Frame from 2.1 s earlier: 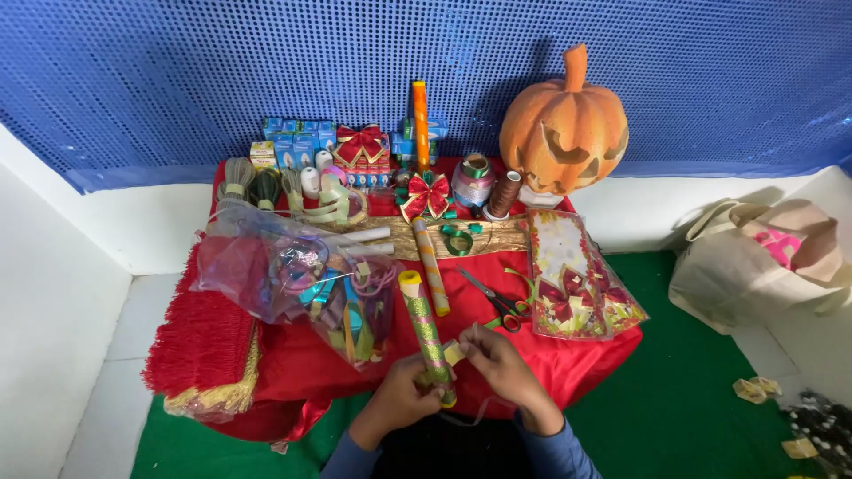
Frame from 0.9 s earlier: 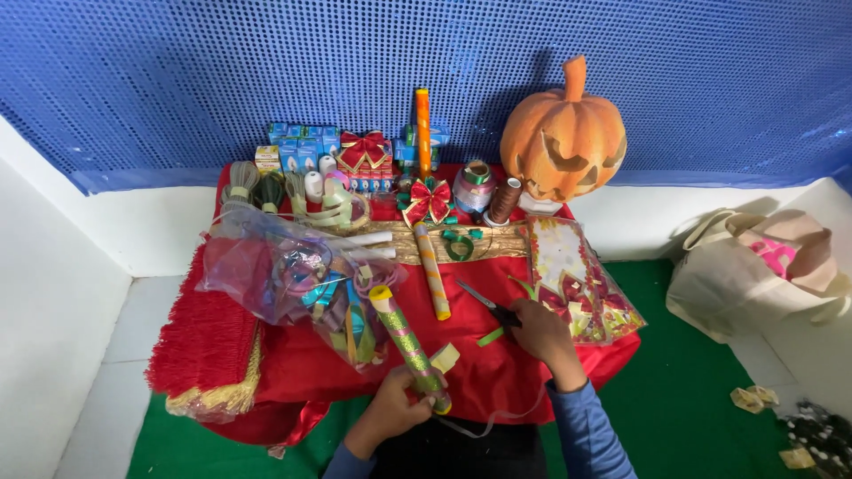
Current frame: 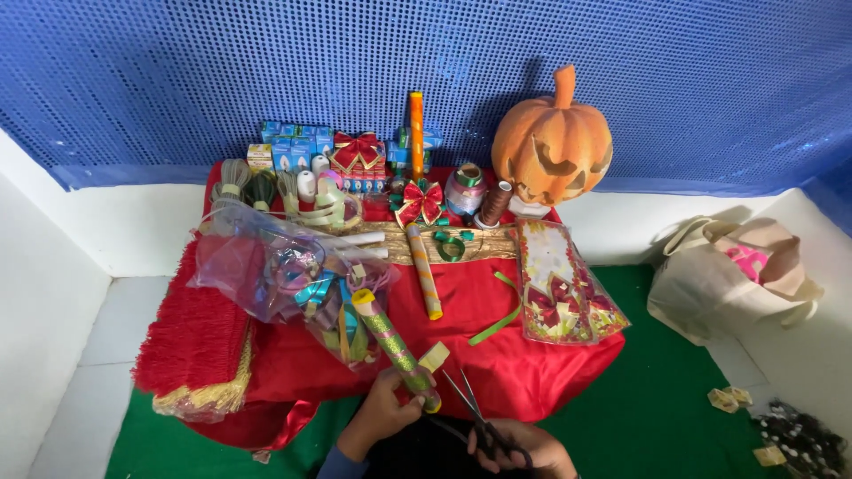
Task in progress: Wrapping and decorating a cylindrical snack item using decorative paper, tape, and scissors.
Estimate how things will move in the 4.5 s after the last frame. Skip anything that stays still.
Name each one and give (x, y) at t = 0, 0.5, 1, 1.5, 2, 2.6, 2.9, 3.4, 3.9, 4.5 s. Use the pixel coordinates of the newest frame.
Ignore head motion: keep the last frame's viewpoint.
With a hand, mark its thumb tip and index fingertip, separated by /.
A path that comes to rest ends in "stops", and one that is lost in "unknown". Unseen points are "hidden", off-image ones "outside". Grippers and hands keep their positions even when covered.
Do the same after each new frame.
scissors with red and black handles: (478, 415) (476, 409) (471, 403) (469, 399) (467, 398) (486, 377) (506, 339) (485, 313) stops
thin pale pink ribbon: (453, 431) (453, 431) (454, 432) (455, 433) (456, 434) (477, 445) (483, 442) (474, 435) (472, 426) (473, 423)
small piece of beige tape: hidden hidden hidden hidden (444, 351) (466, 331) (487, 290) (457, 277) (458, 276) (469, 278)
right hand: (517, 455)/(471, 449) (519, 440)/(472, 443) (509, 432)/(476, 434) (509, 422)/(477, 430) (508, 423)/(479, 431) (525, 406)/(489, 404) (502, 365)/(505, 348) (498, 336)/(492, 320) (494, 325)/(527, 324) (505, 326)/(509, 308)

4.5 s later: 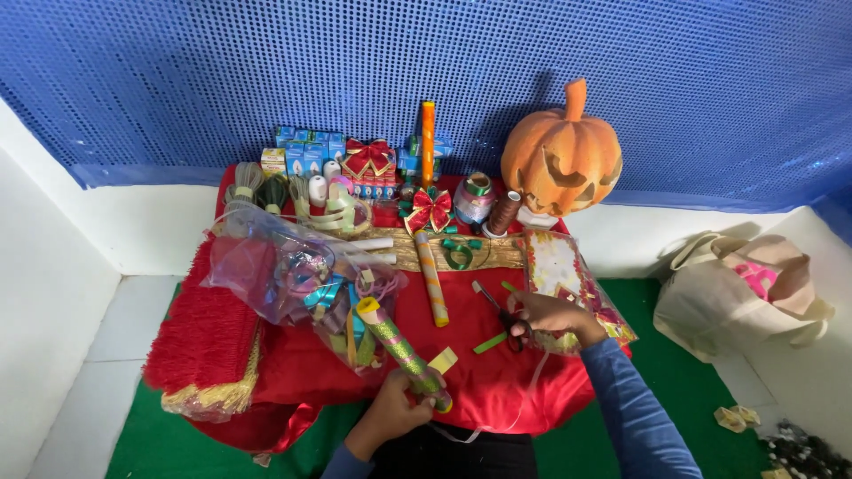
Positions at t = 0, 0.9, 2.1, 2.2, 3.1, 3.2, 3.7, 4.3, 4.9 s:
thin pale pink ribbon: (479, 431) (490, 441) (495, 446) (498, 450) (496, 455) stops
small piece of beige tape: (477, 286) (473, 292) (473, 296) (475, 318) (453, 390) (453, 391) hidden hidden hidden
left hand: (428, 404)/(440, 384) (434, 398)/(445, 378) (435, 395)/(444, 375) (435, 394)/(445, 373) (441, 394)/(447, 378) stops
right hand: (512, 335)/(516, 316) (484, 302)/(482, 285) (480, 303)/(476, 301) (478, 322)/(475, 318) (462, 400)/(466, 397) (462, 399)/(465, 397) (463, 395)/(467, 393) (458, 388)/(453, 383) (462, 389)/(460, 389)

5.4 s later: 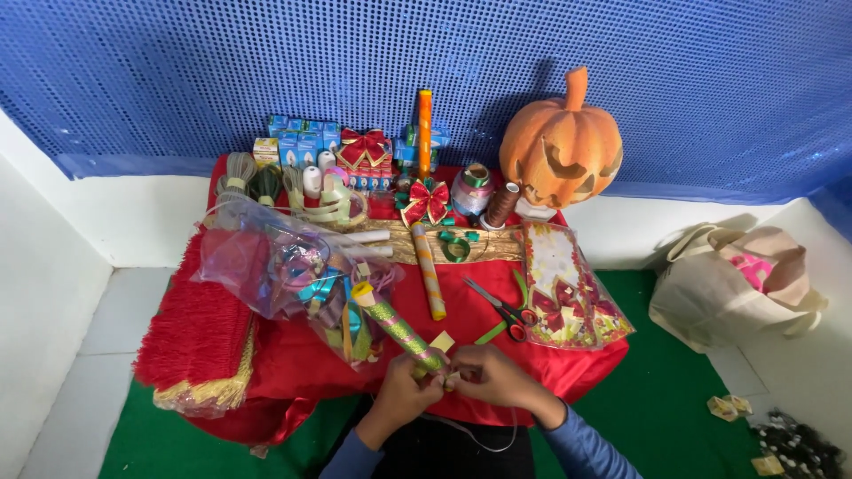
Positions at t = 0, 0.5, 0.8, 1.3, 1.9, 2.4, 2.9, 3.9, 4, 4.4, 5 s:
green glitter-wrapped tube with yellow ends: (403, 335) (397, 332) (396, 334) (381, 343) (377, 355) (383, 368) (380, 361) (379, 388) stops
thin pale pink ribbon: (497, 450) (497, 450) (497, 449) (472, 429) (471, 426) hidden hidden hidden hidden hidden hidden
right hand: (454, 386)/(455, 380) (451, 376)/(447, 375) (452, 372)/(444, 369) (449, 384)/(436, 369) (445, 379)/(436, 365) (450, 374)/(443, 373) (455, 373)/(439, 369) stops

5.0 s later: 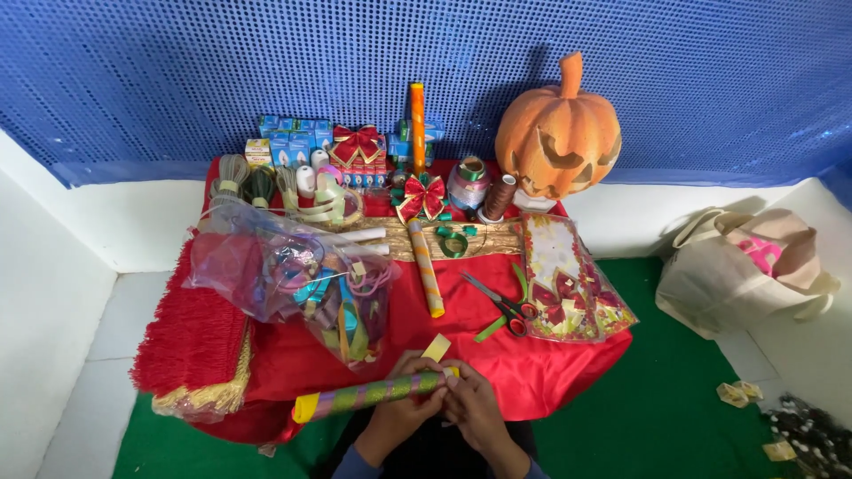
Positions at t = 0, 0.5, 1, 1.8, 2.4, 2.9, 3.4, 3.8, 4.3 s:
green glitter-wrapped tube with yellow ends: (377, 392) (373, 383) (371, 374) (522, 290) (506, 294) (426, 336) (429, 348) (446, 379) (448, 391)
roll of beige tape: (429, 359) (427, 359) (427, 358) (417, 280) (414, 267) (413, 276) stops
left hand: (443, 392)/(438, 369) (442, 388)/(435, 366) (440, 385)/(434, 364) (432, 304)/(435, 280) (451, 284)/(443, 268) (413, 340)/(432, 316) (434, 371)/(431, 351) (458, 383)/(460, 368) (469, 397)/(470, 376)
right hand: (451, 379)/(440, 368) (451, 380)/(438, 367) (451, 381)/(439, 366) (559, 351)/(546, 349) (542, 357)/(529, 351) (475, 391)/(457, 382) (529, 362)/(499, 341) (530, 379)/(504, 328) (495, 417)/(506, 335)

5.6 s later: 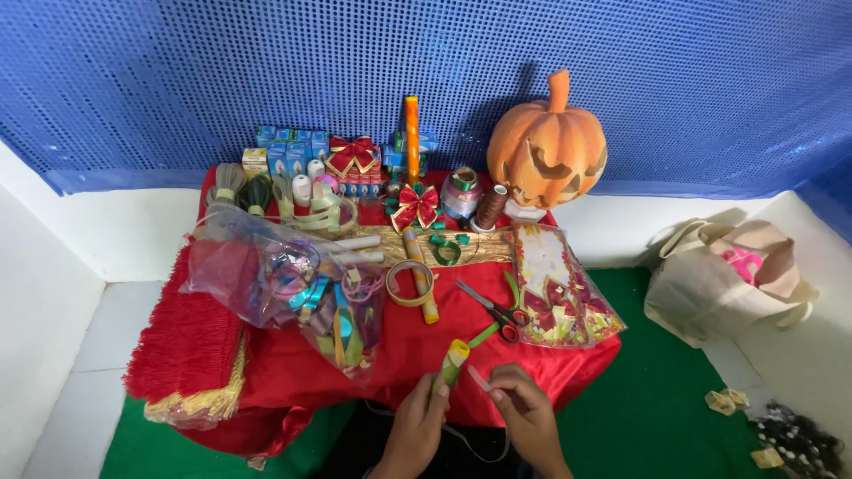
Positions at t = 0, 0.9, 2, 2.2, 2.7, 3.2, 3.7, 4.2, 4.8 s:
green glitter-wrapped tube with yellow ends: (443, 383) (461, 408) (451, 329) (454, 326) (460, 320) (466, 317) (465, 318) (461, 323) (459, 325)
thin pale pink ribbon: (485, 386) (490, 446) (480, 391) (479, 388) stops
left hand: (440, 388)/(451, 386) (465, 423)/(466, 405) (452, 340)/(455, 306) (456, 336)/(456, 284) (466, 325)/(466, 295) (470, 321)/(475, 294) (476, 315)/(480, 294) (476, 314)/(480, 292) (466, 306)/(475, 288)
right hand: (491, 394)/(488, 390) (480, 396)/(473, 371) (468, 327)/(459, 310) (469, 324)/(463, 309) (481, 324)/(468, 306) (492, 316)/(477, 302) (489, 325)/(479, 298) (488, 314)/(482, 297) (486, 308)/(476, 291)

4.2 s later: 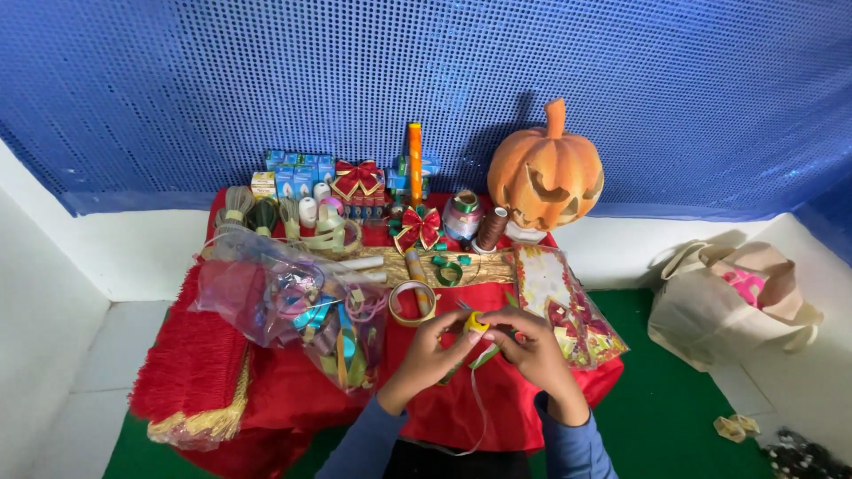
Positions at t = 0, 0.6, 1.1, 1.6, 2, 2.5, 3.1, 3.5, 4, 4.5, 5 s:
green glitter-wrapped tube with yellow ends: (461, 346) (459, 348) (456, 344) (452, 345) (456, 347) (466, 354) (467, 354) (455, 345) (418, 335) (404, 341) (397, 337)
thin pale pink ribbon: (481, 410) (483, 409) (484, 407) (481, 405) (475, 404) (458, 404) (455, 408) (456, 414) (438, 403) (430, 408) (427, 405)
left hand: (475, 337)/(479, 316) (465, 329)/(474, 311) (461, 317)/(473, 308) (453, 313)/(466, 308) (460, 324)/(474, 314) (474, 335)/(483, 322) (479, 341)/(479, 323) (465, 324)/(457, 304) (426, 325)/(412, 310) (409, 323)/(393, 310) (404, 320)/(390, 309)
right hand: (487, 338)/(481, 320) (485, 332)/(475, 314) (480, 331)/(471, 309) (483, 325)/(475, 288) (481, 321)/(471, 283) (480, 313)/(473, 281) (463, 322)/(458, 291) (562, 334)/(559, 320) (555, 342)/(556, 331) (496, 334)/(493, 322) (435, 321)/(427, 303)

